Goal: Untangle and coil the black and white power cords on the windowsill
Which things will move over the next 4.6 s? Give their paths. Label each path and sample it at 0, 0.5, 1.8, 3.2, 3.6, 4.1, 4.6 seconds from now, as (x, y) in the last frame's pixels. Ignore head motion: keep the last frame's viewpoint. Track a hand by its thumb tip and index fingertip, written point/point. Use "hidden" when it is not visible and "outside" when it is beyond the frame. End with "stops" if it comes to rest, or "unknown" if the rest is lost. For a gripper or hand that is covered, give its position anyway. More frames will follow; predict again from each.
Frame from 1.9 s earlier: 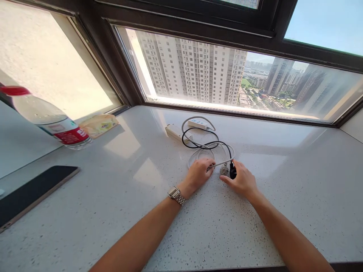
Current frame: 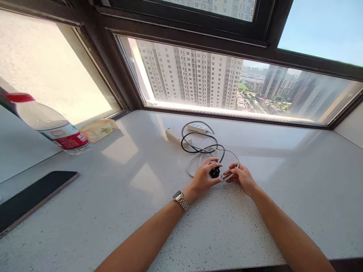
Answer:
power strip with black cord: (203, 149) (195, 142) (194, 146) (196, 146) (196, 145) (190, 144) (186, 139)
power strip with white cord: (203, 155) (207, 156) (212, 161) (215, 160) (215, 160) (214, 161) (215, 154)
left hand: (221, 175)/(222, 167) (189, 150)/(186, 146) (190, 145)/(187, 143) (188, 159)/(181, 157) (188, 153)/(192, 140) (188, 150)/(188, 150) (180, 139)/(179, 145)
right hand: (231, 171)/(231, 168) (232, 174)/(231, 174) (245, 155)/(244, 160) (244, 155)/(240, 160) (243, 155)/(241, 160) (242, 155)/(240, 159) (262, 150)/(259, 155)

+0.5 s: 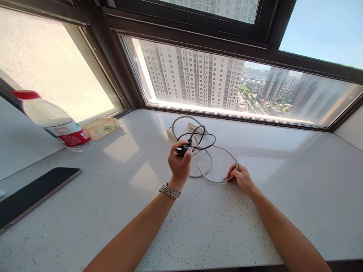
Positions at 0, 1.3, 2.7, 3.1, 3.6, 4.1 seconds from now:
power strip with black cord: (196, 141) (195, 146) (197, 145) (197, 145) (191, 143) (186, 138)
power strip with white cord: (207, 155) (212, 160) (215, 159) (215, 160) (214, 160) (216, 153)
left hand: (190, 149)/(187, 145) (191, 144)/(188, 142) (189, 158)/(182, 156) (189, 152)/(193, 139) (188, 149)/(188, 149) (181, 137)/(180, 144)
right hand: (232, 173)/(230, 173) (245, 155)/(244, 160) (244, 155)/(240, 160) (243, 155)/(241, 159) (242, 155)/(240, 159) (262, 150)/(259, 155)

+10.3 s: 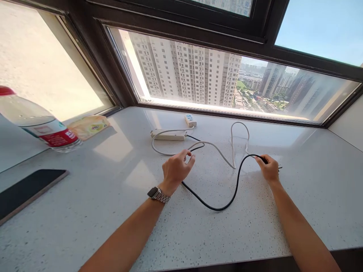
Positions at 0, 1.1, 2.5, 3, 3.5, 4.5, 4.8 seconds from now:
power strip with black cord: (207, 202) (208, 205) (236, 139) (234, 149) (228, 140) (238, 145) (247, 174)
power strip with white cord: (218, 150) (220, 142) (161, 136) (152, 125) stops
left hand: (193, 156)/(190, 157) (233, 169)/(245, 155) (151, 114)/(132, 106) (171, 153)/(171, 151) (220, 177)/(218, 179) (195, 150)/(185, 160) (186, 147)/(178, 157)
right hand: (257, 157)/(258, 162) (264, 160)/(263, 165) (315, 166)/(310, 170) (292, 154)/(281, 157) (254, 158)/(247, 161) (281, 157)/(279, 148) (294, 159)/(294, 157)

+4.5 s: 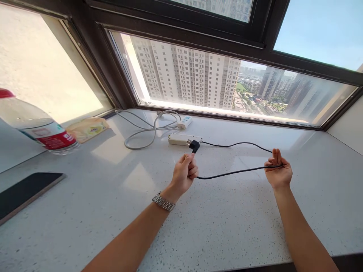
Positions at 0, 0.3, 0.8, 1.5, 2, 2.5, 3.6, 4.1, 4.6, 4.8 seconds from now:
power strip with black cord: (238, 147) (246, 177) (268, 184) (243, 180) (234, 202) (234, 167) (221, 182) (192, 164) (222, 180) (232, 189)
left hand: (195, 153)/(184, 163) (185, 150)/(177, 160) (202, 159)/(192, 170) (168, 146)/(163, 158) (190, 155)/(182, 167) (215, 171)/(211, 176) (228, 181)/(224, 188) (175, 131)/(168, 145) (201, 163)/(200, 164) (211, 173)/(215, 170)
right hand: (280, 160)/(279, 151) (294, 162)/(294, 160) (215, 193)/(214, 193) (244, 181)/(259, 185) (236, 192)/(242, 194) (241, 166)/(246, 177) (224, 198)/(233, 198) (235, 177)/(240, 183) (237, 198)/(248, 200) (249, 191)/(254, 196)

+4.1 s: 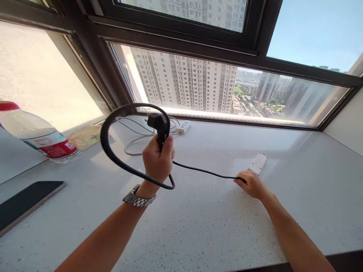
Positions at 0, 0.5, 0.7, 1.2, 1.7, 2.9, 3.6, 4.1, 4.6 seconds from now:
power strip with black cord: (190, 168) (220, 183) (230, 191) (226, 195) (222, 199) (208, 202) (210, 199) (253, 171) (284, 155)
left hand: (173, 137)/(167, 150) (199, 167)/(199, 167) (210, 176)/(213, 173) (210, 180)/(214, 176) (220, 192)/(212, 189) (219, 190)/(214, 181) (202, 176)/(202, 177) (195, 168)/(193, 161) (198, 172)/(196, 159)
right hand: (234, 180)/(238, 185) (235, 199)/(246, 201) (246, 192)/(252, 198) (243, 182)/(244, 188) (235, 208)/(246, 208) (215, 231)/(213, 209) (206, 204)/(214, 178) (253, 166)/(262, 160) (251, 162)/(253, 159)

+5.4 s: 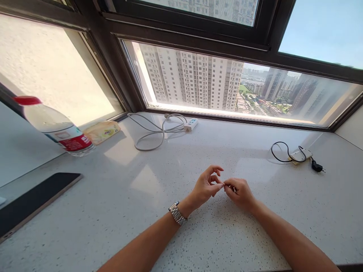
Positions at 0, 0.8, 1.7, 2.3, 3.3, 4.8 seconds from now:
power strip with white cord: (163, 131) (163, 131) (194, 134) (213, 150) (237, 146) (237, 172)
left hand: (224, 185)/(223, 173) (202, 160)/(203, 155) (172, 136)/(164, 138) (209, 164)/(205, 149) (236, 205)/(231, 207) unknown
right hand: (227, 186)/(223, 190) (234, 183)/(233, 188) (231, 177)/(236, 188) (236, 171)/(236, 180) unknown

